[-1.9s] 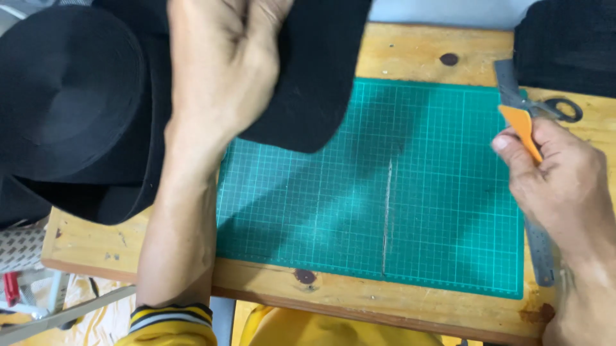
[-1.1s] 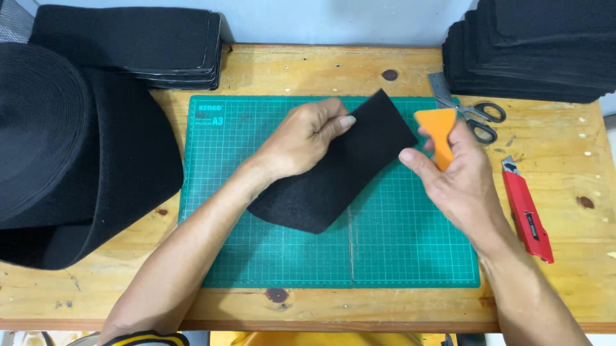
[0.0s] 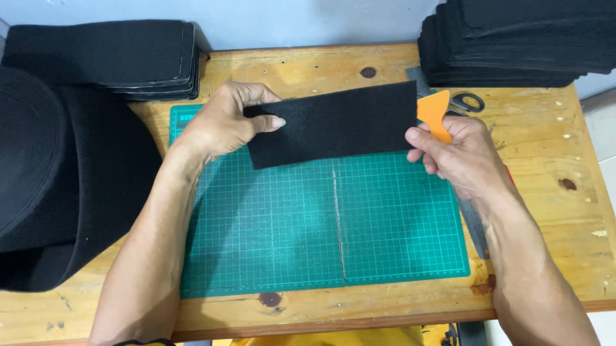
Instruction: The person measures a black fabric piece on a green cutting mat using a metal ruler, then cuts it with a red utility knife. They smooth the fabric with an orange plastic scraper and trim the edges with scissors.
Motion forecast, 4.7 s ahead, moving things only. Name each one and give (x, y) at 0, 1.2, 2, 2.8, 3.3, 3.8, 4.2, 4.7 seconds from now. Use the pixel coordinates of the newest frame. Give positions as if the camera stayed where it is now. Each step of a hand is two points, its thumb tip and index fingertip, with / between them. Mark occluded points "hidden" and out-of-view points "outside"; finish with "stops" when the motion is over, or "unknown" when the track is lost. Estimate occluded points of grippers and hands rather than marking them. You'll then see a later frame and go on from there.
black rectangular fabric piece: (334, 123) (319, 123) (322, 170) (325, 124) (278, 120) (204, 74) (214, 75) (221, 81)
orange plastic scraper: (436, 117) (433, 150) stops
black-handled scissors: (452, 105) (449, 106) (437, 105) (421, 105) (406, 81) (373, 127) (365, 139) (361, 139)
left hand: (282, 124)/(283, 117) (268, 120)/(271, 113) (302, 183)/(303, 144) (396, 180)/(384, 190) (364, 137)/(359, 161) (327, 79)/(316, 71) (345, 85)/(329, 79) (346, 90)/(331, 91)
right hand: (408, 131)/(412, 137) (463, 119)/(467, 104) (425, 141)/(447, 109) (401, 128)/(423, 110) (383, 113)/(404, 96) (365, 153)/(357, 165) (361, 162)/(355, 179) (353, 161)/(355, 181)

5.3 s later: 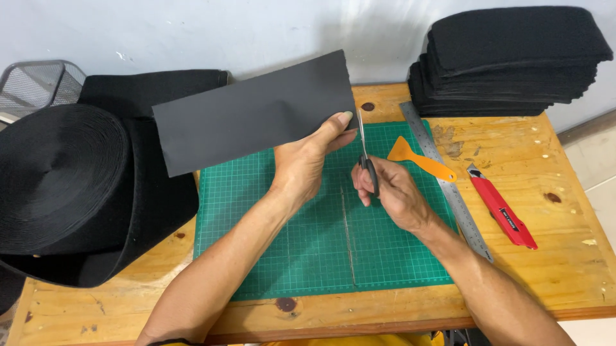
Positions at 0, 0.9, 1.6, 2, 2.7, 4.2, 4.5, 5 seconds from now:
black rectangular fabric piece: (257, 112) (263, 115) (271, 119) (277, 122) (306, 126) (295, 121) (301, 124) (307, 128)
black-handled scissors: (365, 154) (370, 152) (371, 150) (394, 134) (403, 130) (371, 152) (374, 151) (377, 149)
left hand: (353, 113)/(344, 117) (359, 120)/(348, 120) (366, 124)/(352, 125) (372, 132)/(349, 127) (351, 129)/(330, 116) (344, 115)/(323, 109) (351, 120)/(330, 112) (355, 126)/(335, 116)
right hand: (360, 172)/(361, 189) (365, 169)/(367, 187) (366, 166)/(364, 182) (380, 151)/(374, 159) (380, 150)/(389, 139) (364, 172)/(367, 183) stops

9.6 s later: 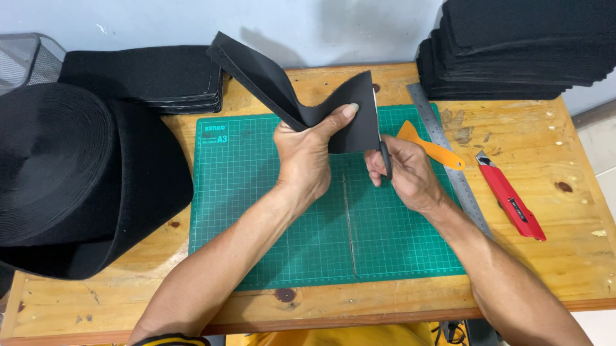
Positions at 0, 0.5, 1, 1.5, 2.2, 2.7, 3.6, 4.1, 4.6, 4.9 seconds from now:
black rectangular fabric piece: (303, 113) (303, 114) (305, 115) (309, 116) stops
left hand: (356, 109)/(334, 98) (356, 110)/(333, 97) (357, 111)/(336, 98) (362, 113)/(340, 100) (361, 115)/(340, 100) (364, 117)/(342, 101) (365, 123)/(346, 109) (363, 122)/(343, 108) (363, 120)/(342, 105) (363, 118)/(342, 103)

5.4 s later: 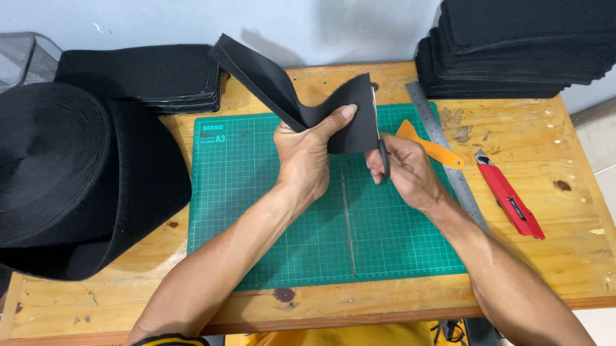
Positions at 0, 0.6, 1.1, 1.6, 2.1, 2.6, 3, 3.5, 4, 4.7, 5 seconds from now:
black rectangular fabric piece: (303, 113) (296, 109) (301, 113) (288, 106) (285, 105) (311, 105) (335, 78) (309, 62) (289, 49) (284, 51) (299, 80)
black-handled scissors: (378, 136) (374, 139) (377, 134) (375, 139) (369, 144) (409, 113) (401, 115) (393, 125) (369, 146) (375, 139) (399, 117)
left hand: (353, 109)/(332, 99) (349, 103)/(326, 94) (354, 109)/(331, 97) (342, 99)/(318, 89) (339, 97)/(315, 89) (360, 116)/(334, 96) (361, 118)/(337, 104) (349, 109)/(330, 89) (328, 97)/(304, 78) (331, 94)/(310, 74) (357, 120)/(338, 108)
right hand: (370, 152)/(371, 168) (366, 157)/(370, 171) (367, 153)/(371, 169) (369, 156)/(369, 171) (361, 163)/(364, 177) (389, 132)/(388, 132) (380, 139)/(399, 122) (384, 143)/(380, 150) (370, 165)/(365, 175) (370, 160)/(366, 166) (378, 144)/(394, 124)

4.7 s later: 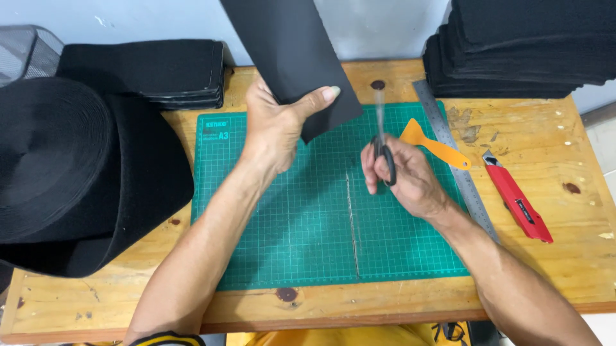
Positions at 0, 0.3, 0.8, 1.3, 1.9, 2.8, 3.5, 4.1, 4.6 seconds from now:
black rectangular fabric piece: (289, 46) (304, 76) (318, 102) (318, 106) (283, 105) (266, 94) (273, 99) (268, 95) (269, 95)
black-handled scissors: (381, 137) (406, 115) (419, 111) (417, 114) (407, 116) (377, 142) stops
left hand: (337, 91)/(315, 71) (362, 118)/(343, 105) (380, 134)/(361, 120) (391, 129)/(364, 128) (359, 115)/(342, 103) (356, 110)/(339, 92) stops
right hand: (375, 160)/(371, 166) (383, 143)/(400, 123) (395, 139)/(422, 118) (393, 140)/(423, 116) (385, 140)/(392, 131) (371, 159)/(370, 177) (368, 158)/(368, 176) (363, 157)/(366, 177) (363, 157)/(367, 178)

